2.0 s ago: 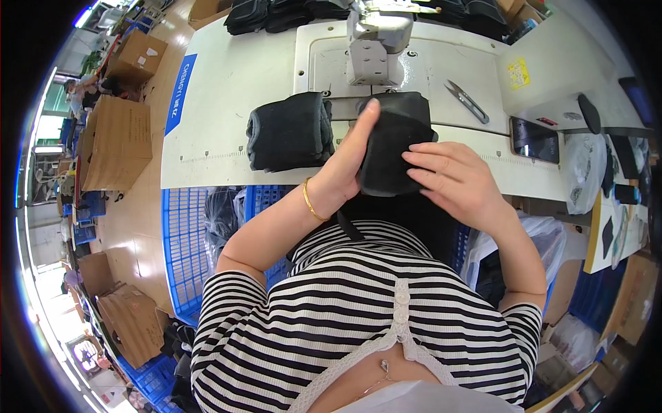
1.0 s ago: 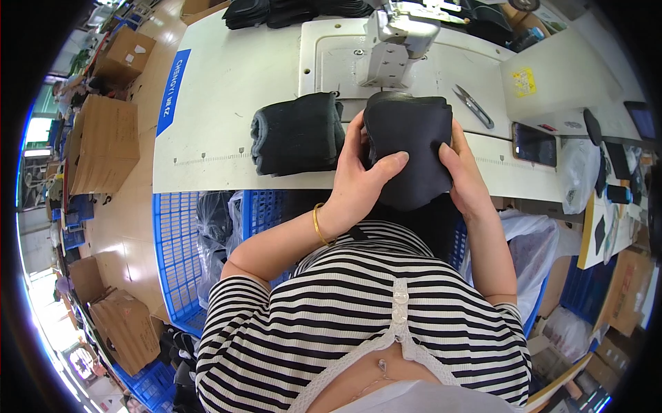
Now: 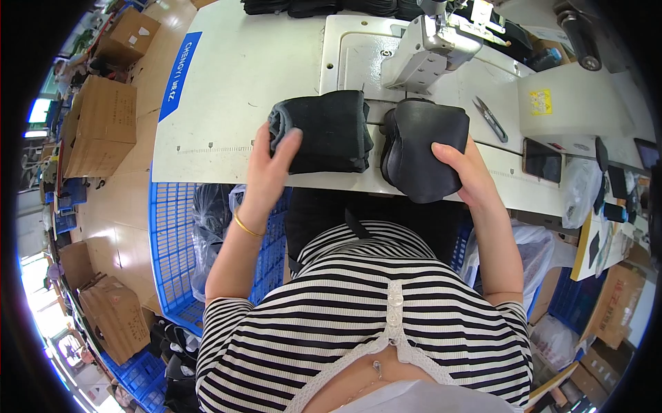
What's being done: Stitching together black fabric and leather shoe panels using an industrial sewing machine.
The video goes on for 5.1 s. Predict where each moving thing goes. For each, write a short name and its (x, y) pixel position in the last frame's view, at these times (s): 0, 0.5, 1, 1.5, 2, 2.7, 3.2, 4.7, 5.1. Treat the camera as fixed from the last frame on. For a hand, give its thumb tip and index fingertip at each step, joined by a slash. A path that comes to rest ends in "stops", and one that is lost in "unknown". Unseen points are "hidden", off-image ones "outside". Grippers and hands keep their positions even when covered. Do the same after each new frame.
stack of black leather panels: (424, 148) (423, 136) (457, 161) stops
stack of black fabric panels: (323, 132) (345, 131) (382, 138) stops
black fabric panel: hidden hidden (363, 123) (383, 114) (415, 111) (424, 108) (424, 110) (394, 91) (398, 75)
black leather panel: hidden hidden (425, 137) (439, 124) (443, 135) (442, 132) (442, 135) (394, 144) (393, 123)
left hand: (295, 133)/(288, 124) (312, 118)/(277, 93) (373, 118)/(369, 97) (378, 91)/(386, 79) (428, 100)/(420, 91) (435, 85)/(434, 77) (437, 82)/(432, 75) (405, 47)/(405, 39) (411, 33)/(412, 28)
right hand: (435, 142)/(432, 122) (422, 137)/(459, 105) (449, 132)/(462, 112) (468, 113)/(474, 103) (452, 110)/(450, 97) (451, 99)/(449, 90) (450, 96)/(445, 90) (437, 109)/(422, 110) (444, 93)/(427, 93)

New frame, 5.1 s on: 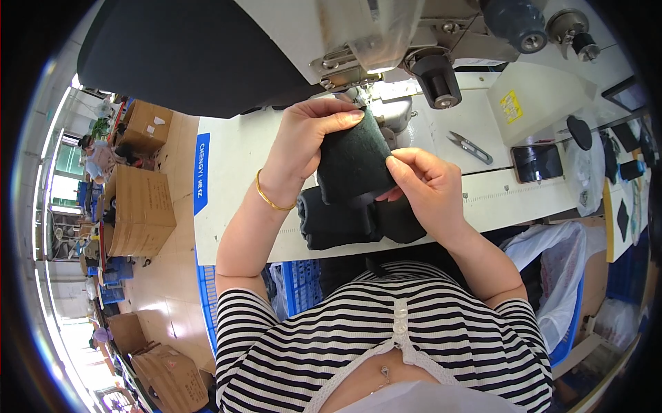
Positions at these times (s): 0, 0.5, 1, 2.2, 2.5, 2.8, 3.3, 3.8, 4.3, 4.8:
black fabric panel: (354, 159) (354, 152) (356, 173) (367, 193) (366, 193) (357, 176) (355, 160) (352, 155) (351, 151) (353, 148)
left hand: (355, 115)/(355, 109) (357, 109)/(354, 105) (366, 137)/(365, 130) (374, 156)/(374, 146) (372, 158)/(372, 147) (354, 138)/(355, 129) (354, 112)/(355, 105) (354, 109)/(349, 104) (348, 105)/(345, 96) (352, 109)/(334, 108)
right hand: (392, 162)/(382, 164) (391, 156)/(382, 158) (388, 161)/(384, 161) (392, 163)/(390, 164) (391, 162)/(388, 163) (391, 176)/(387, 174) (392, 151)/(380, 154) (389, 149)/(379, 151) (386, 148)/(374, 147) (390, 162)/(379, 167)

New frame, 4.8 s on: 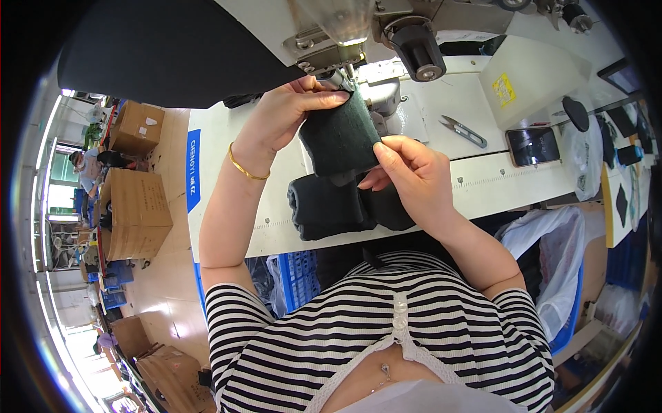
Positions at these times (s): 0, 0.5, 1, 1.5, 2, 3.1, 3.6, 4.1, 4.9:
black fabric panel: (340, 134) (339, 135) (334, 128) (331, 114) (344, 115) (347, 100) (348, 98) (346, 99) (334, 88)
black leather panel: (342, 179) (339, 181) (333, 169) (327, 153) hidden hidden hidden hidden hidden
left hand: (338, 95)/(319, 95) (338, 93)/(334, 92) (335, 86)/(331, 79) (315, 67)/(322, 56) (353, 129)/(342, 101) (350, 136)/(361, 121) (351, 135)/(357, 117) (342, 142)/(351, 115) (336, 112)/(343, 98)
right hand: (379, 147)/(368, 152) (381, 149)/(366, 156) (377, 137)/(362, 142) (369, 119)/(354, 125) (363, 118)/(354, 121) (377, 120)/(366, 128) (375, 122)/(370, 132) (371, 118)/(364, 131) (367, 130)/(358, 138)

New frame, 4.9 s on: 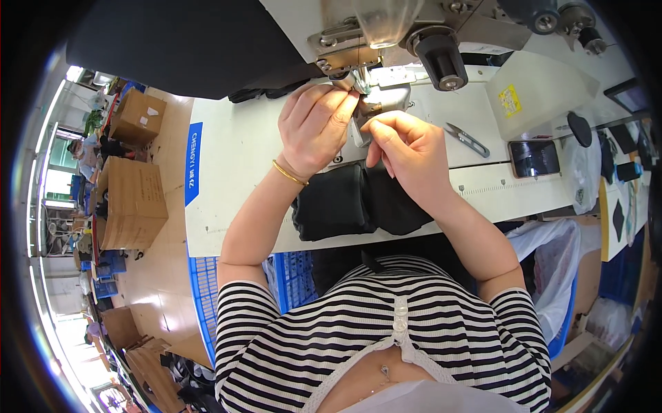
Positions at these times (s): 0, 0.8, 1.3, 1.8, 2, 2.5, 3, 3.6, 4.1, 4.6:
black fabric panel: (346, 85) hidden hidden hidden (347, 102) (271, 156) (261, 158) stops
black fabric panel: hidden hidden hidden hidden hidden hidden (349, 178) (329, 198) (353, 178) (379, 182)
black leather panel: hidden hidden hidden hidden hidden hidden (401, 177) (413, 171) (390, 183) (401, 194)
left hand: (346, 109)/(354, 96) (350, 96)/(352, 88) (349, 97)/(352, 89) (351, 99)/(354, 90) (343, 101)/(341, 87) (256, 176)/(265, 153) (351, 176)/(341, 159) (344, 180)/(340, 172) (370, 164)/(354, 156) (384, 151)/(383, 140)
right hand: (376, 129)/(366, 136) (376, 127)/(367, 136) (380, 131)/(371, 139) (391, 138)/(388, 139) (413, 161)/(435, 135) (416, 171)/(421, 148) (432, 153)/(432, 139) (443, 151)/(444, 136) (397, 161)/(389, 152) (402, 165)/(404, 156)

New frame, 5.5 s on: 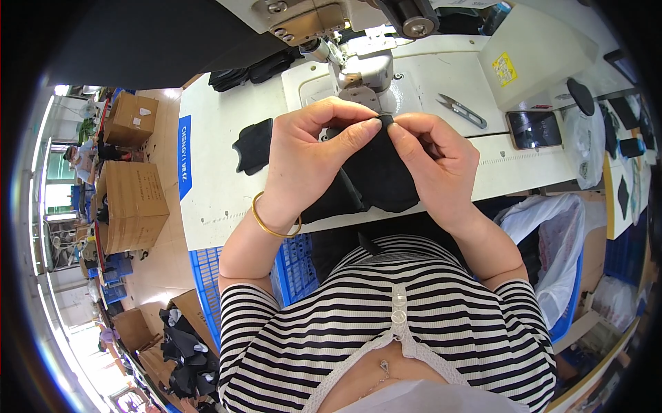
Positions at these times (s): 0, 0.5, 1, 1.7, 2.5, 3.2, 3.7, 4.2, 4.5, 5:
black fabric panel: (368, 160) (367, 156) (354, 145) (340, 129) (332, 117) (331, 113) (332, 110) (324, 105) (322, 96) (322, 91)
black leather panel: (392, 173) (391, 176) (374, 177) (353, 178) (336, 167) (332, 164) (337, 157) (327, 151) (323, 138) (319, 125)
left hand: (374, 126)/(373, 118) (363, 121)/(361, 112) (329, 110)/(325, 95) (333, 87)/(334, 78) (327, 69)/(324, 61) (324, 69)/(322, 57) (328, 71)/(324, 64) (320, 62)/(311, 57) (315, 54)/(314, 40) (308, 47)/(302, 34)
right hand: (394, 132)/(393, 127) (394, 136)/(392, 129) (396, 151)/(393, 141) (379, 131)/(371, 130) (373, 113)/(363, 112) (374, 119)/(364, 119) (375, 124)/(365, 125) (369, 113)/(357, 115) (363, 102)/(353, 104) (357, 90)/(347, 89)

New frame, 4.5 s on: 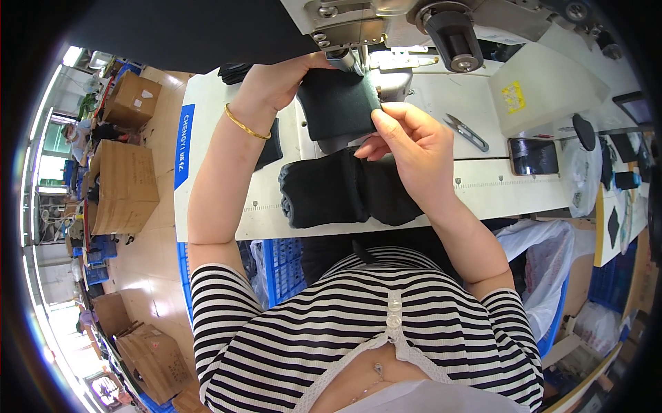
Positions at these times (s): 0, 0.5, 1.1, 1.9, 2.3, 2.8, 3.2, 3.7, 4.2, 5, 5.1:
black fabric panel: (337, 103) (337, 98) (353, 103) (352, 85) (353, 84) (351, 81) (359, 79) (354, 66) (347, 74) (339, 86) (344, 77)
black leather panel: (333, 146) (329, 132) hidden hidden hidden hidden hidden hidden hidden hidden hidden
left hand: (334, 60)/(335, 46) (328, 52)/(323, 38) (361, 112)/(358, 92) (353, 132)/(368, 109) (353, 127)/(362, 104) (343, 117)/(359, 101) (337, 97)/(355, 85) (341, 87)/(350, 72) (341, 86)/(349, 72) (336, 88)/(330, 70) (330, 87)/(329, 68)
right hand: (378, 116)/(367, 116) (374, 103)/(363, 100) (384, 111)/(372, 108) (387, 108)/(374, 117) (382, 110)/(376, 124) (378, 103)/(369, 118) (376, 105)/(363, 116) (373, 113)/(358, 122) (369, 119)/(356, 127) (397, 166)/(426, 130) (397, 168)/(425, 133)

